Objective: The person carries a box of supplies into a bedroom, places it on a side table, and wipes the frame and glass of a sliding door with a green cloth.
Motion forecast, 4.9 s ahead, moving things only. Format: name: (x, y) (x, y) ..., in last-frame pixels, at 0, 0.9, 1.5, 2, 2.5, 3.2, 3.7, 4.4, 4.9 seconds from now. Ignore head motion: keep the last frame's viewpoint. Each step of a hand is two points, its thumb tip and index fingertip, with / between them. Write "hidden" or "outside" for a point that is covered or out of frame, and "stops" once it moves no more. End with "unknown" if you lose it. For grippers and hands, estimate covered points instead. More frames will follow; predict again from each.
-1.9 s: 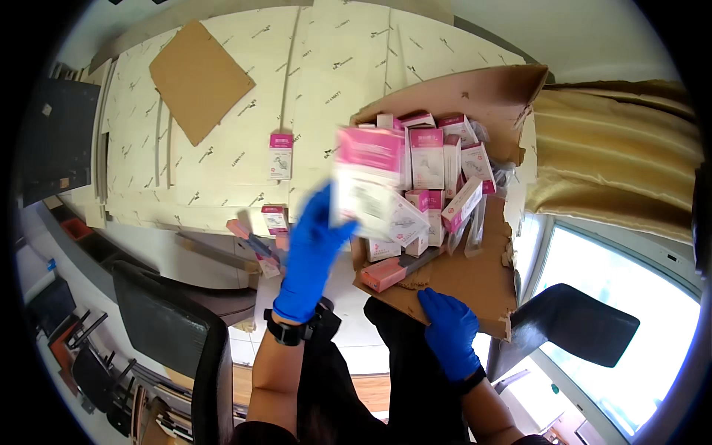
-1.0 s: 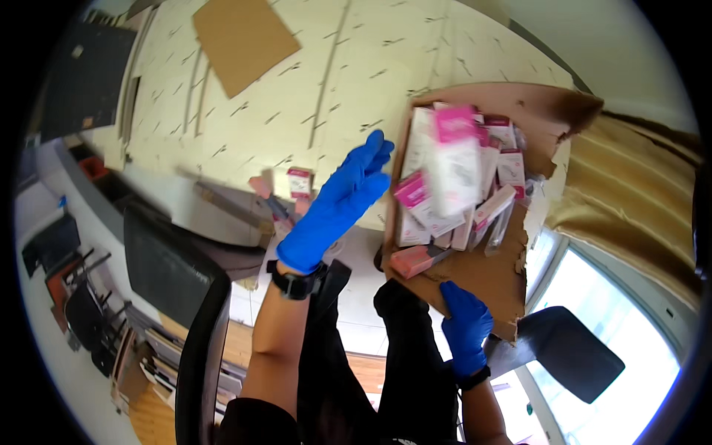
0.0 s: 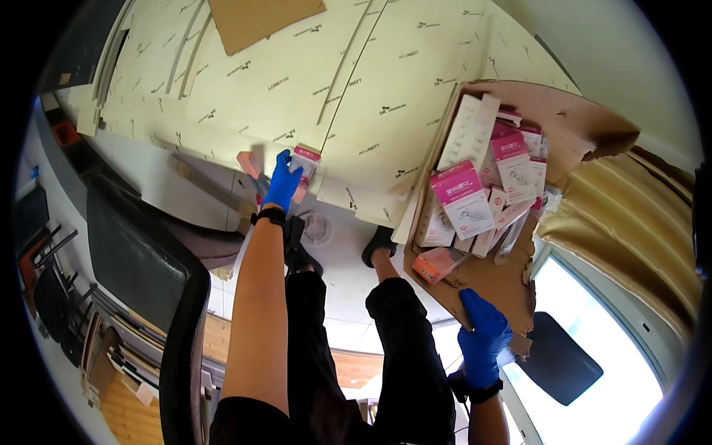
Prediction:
torn cardboard box of supplies: (498, 200) (520, 221) (478, 208) (464, 191) (512, 214) (535, 223) (517, 226) (462, 191) (532, 235)
small pink and white carton: (305, 162) (488, 258) hidden hidden hidden hidden hidden hidden hidden
long orange and gray package: (299, 192) (299, 192) (299, 192) (295, 190) (295, 255) (594, 289) (502, 209) (480, 199) (516, 220)
long orange and gray package: (257, 177) (257, 177) (257, 177) (257, 177) (257, 177) (257, 177) (257, 177) (248, 173) (314, 318)
left hand: (304, 167)/(295, 155) (445, 239)/(424, 185) (296, 215)/(278, 201) (302, 195)/(289, 189) (243, 220)/(232, 214) (618, 161)/(567, 146) (305, 223)/(287, 211) (251, 166)/(238, 169) (145, 354)/(121, 274)
right hand: (476, 318)/(470, 297) (478, 334)/(473, 313) (464, 324)/(458, 304) (452, 309)/(448, 290) (478, 334)/(472, 311) (481, 337)/(481, 315) (477, 340)/(471, 318) (447, 314)/(447, 302) (479, 343)/(476, 324)

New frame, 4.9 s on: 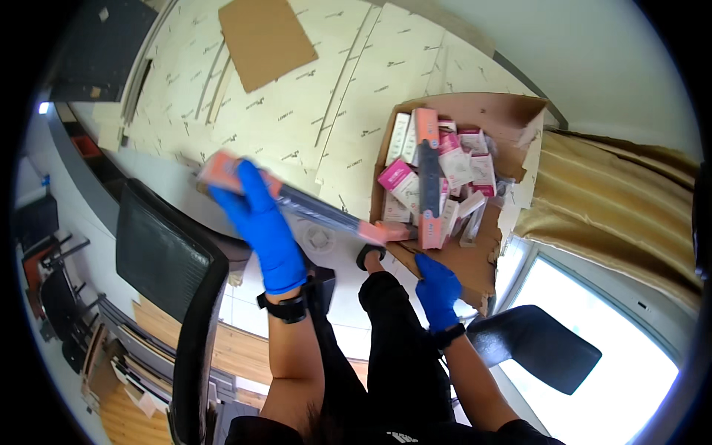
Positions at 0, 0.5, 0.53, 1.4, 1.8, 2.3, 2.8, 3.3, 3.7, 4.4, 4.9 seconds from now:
torn cardboard box of supplies: (447, 189) (458, 187) (458, 188) (410, 181) (420, 179) (441, 196) (441, 196) (405, 182) (414, 181) (490, 180) (489, 178)
long orange and gray package: (428, 178) (474, 173) (478, 174) hidden hidden (469, 188) (465, 196) hidden hidden (517, 150) (509, 177)
long orange and gray package: (300, 204) (418, 176) (420, 177) (441, 171) (450, 172) (427, 185) (426, 189) (432, 165) (442, 170) (432, 153) (440, 168)
small pink and white carton: (271, 219) (271, 219) (271, 219) (271, 219) (271, 209) (327, 202) (481, 210) hidden hidden hidden hidden
white plastic reel: (319, 239) (319, 239) (319, 239) (319, 239) (319, 239) (319, 239) (319, 239) (319, 239) (325, 238) (469, 193) (522, 205)
left hand: (249, 165)/(232, 160) (399, 163)/(384, 154) (376, 165)/(364, 159) (286, 225)/(268, 219) (280, 211)/(265, 211) (350, 218)/(300, 186) (350, 232)/(341, 218) (316, 238)/(301, 231) (320, 237)/(309, 232) (475, 238)/(471, 219) (423, 216)/(416, 215)
right hand: (426, 276)/(418, 257) (430, 275)/(427, 256) (429, 275)/(426, 256) (418, 265)/(418, 253) (416, 259)/(414, 247) (428, 282)/(418, 264) (427, 283)/(419, 270) (413, 263)/(410, 249) (413, 265)/(410, 252) (455, 272)/(452, 262) (466, 266)/(465, 252)

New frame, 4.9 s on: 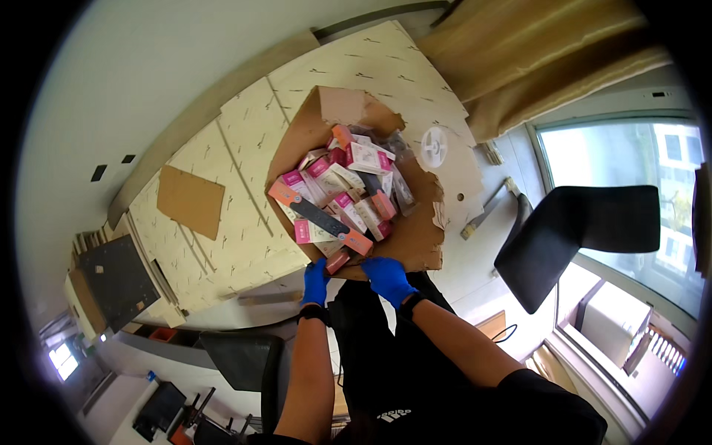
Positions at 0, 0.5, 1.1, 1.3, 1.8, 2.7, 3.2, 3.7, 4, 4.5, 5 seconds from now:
torn cardboard box of supplies: (354, 191) (353, 189) (351, 188) (356, 188) (359, 186) (345, 205) (340, 212) (341, 208) (337, 204) (350, 191) (365, 226)
long orange and gray package: (366, 176) (367, 177) (363, 176) (364, 173) (362, 173) (352, 171) (351, 188) (353, 181) (342, 179) (365, 180) hidden
long orange and gray package: (320, 218) (319, 214) (318, 215) (319, 216) (325, 213) (329, 219) (322, 226) (326, 221) (319, 218) (343, 189) (364, 236)
white plastic reel: (434, 147) (434, 147) (434, 147) (434, 147) (443, 149) (366, 183) (305, 212) (305, 207) (306, 200) (338, 157) (340, 212)
left hand: (326, 263)/(324, 264) (318, 257)/(328, 252) (324, 256)/(317, 254) (324, 256)/(320, 253) (338, 245)/(340, 243) (326, 265)/(330, 266) (317, 266)/(320, 266) (284, 249)/(265, 240) (277, 176)/(257, 156) (315, 134)/(304, 133) (284, 233)/(278, 234)
right hand: (373, 275)/(366, 265) (366, 270)/(363, 265) (476, 204)/(486, 188) (461, 191)/(469, 185) (450, 157)/(461, 153) (333, 221)/(336, 204) (376, 306)/(370, 304) (375, 268)/(374, 265) (375, 265)/(377, 261) (383, 254)/(387, 252) (426, 272)/(432, 271)

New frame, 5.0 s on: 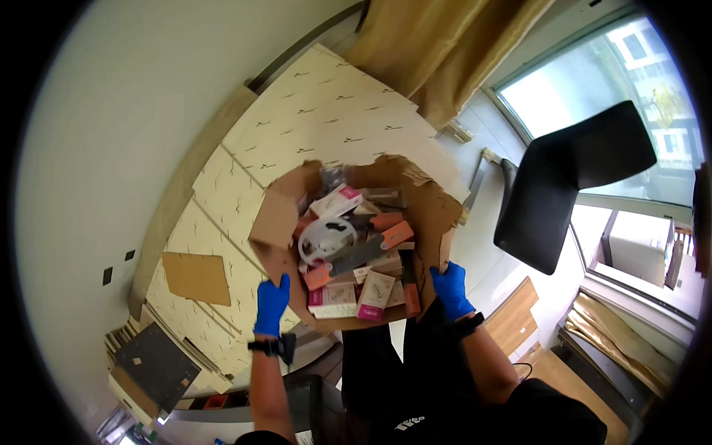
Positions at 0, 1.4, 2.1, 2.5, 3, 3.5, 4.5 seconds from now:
torn cardboard box of supplies: (356, 247) (558, 285) (602, 155) (581, 57) outside outside (159, 22)
long orange and gray package: (358, 256) (559, 288) (600, 154) (580, 56) outside outside (160, 20)
white plastic reel: (327, 241) (541, 258) (584, 135) (560, 43) outside outside (158, 42)
left hand: (285, 277)/(282, 280) (537, 274)/(528, 275) (578, 119)/(569, 123) (555, 43)/(547, 49) outside/(474, 0) outside (148, 48)/(154, 53)
right hand: (430, 268)/(436, 265) (572, 305)/(572, 302) (620, 187)/(620, 188) (608, 77)/(607, 77) outside outside outside

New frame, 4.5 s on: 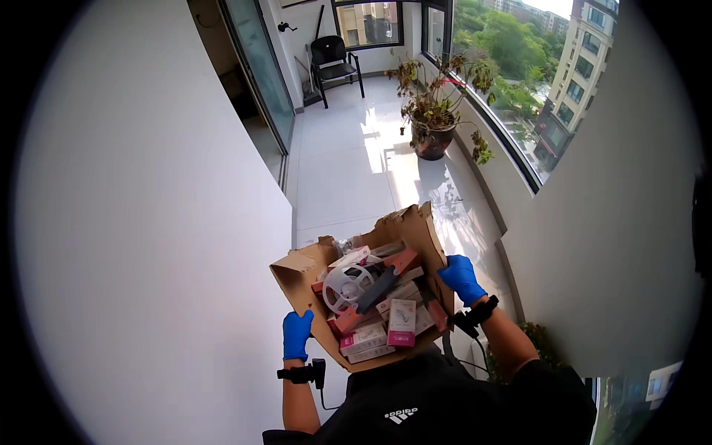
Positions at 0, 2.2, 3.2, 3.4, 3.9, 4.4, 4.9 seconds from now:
torn cardboard box of supplies: (370, 291) (232, 119) (209, 127) (200, 132) (181, 122) (182, 129) (178, 132)
long orange and gray package: (376, 290) (235, 116) (210, 125) (201, 131) (182, 120) (183, 127) (179, 131)
white plastic reel: (348, 288) (236, 153) (214, 156) (208, 159) (185, 142) stops
left hand: (308, 310)/(306, 317) (221, 138)/(224, 144) (197, 147)/(200, 152) (187, 150)/(190, 155) (166, 133)/(166, 138) (171, 140)/(172, 144) (167, 143)/(169, 146)
right hand: (440, 268)/(443, 264) (242, 99)/(245, 100) (224, 107)/(224, 108) (215, 111)/(217, 111) (195, 108)/(197, 108) (195, 113)/(197, 112) (190, 117)/(193, 116)

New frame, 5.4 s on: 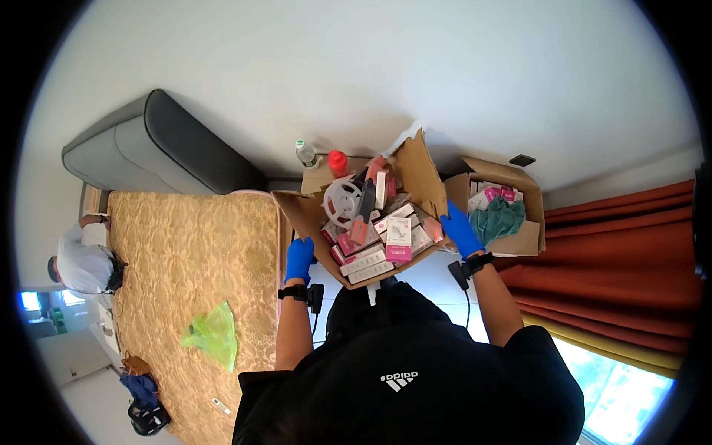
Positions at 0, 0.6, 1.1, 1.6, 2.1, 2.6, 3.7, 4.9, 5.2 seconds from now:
torn cardboard box of supplies: (370, 220) (373, 220) (400, 221) (393, 218) (381, 217) (365, 201) (381, 234) (379, 273) (381, 293)
long orange and gray package: (366, 200) (376, 195) (382, 192) (378, 188) (371, 186) (361, 171) hidden hidden hidden
white plastic reel: (344, 201) (358, 171) stops
pink bottle with red lid: (338, 165) (338, 165) (338, 165) (304, 174) (318, 155) stops
left hand: (307, 238)/(308, 247) (297, 227)/(309, 239) (273, 182)/(279, 183) (286, 148)/(284, 149) (303, 145)/(298, 131) (272, 157)/(267, 148) (310, 240)/(305, 250) (315, 293)/(312, 290) (321, 319)/(318, 313)
right hand: (441, 215)/(442, 198) (447, 225)/(452, 204) (446, 236)/(455, 215) (440, 220)/(447, 202) (439, 220)/(446, 202) (438, 213)/(447, 194) (452, 218)/(455, 210) (450, 294)/(458, 288) (442, 322)/(447, 321)

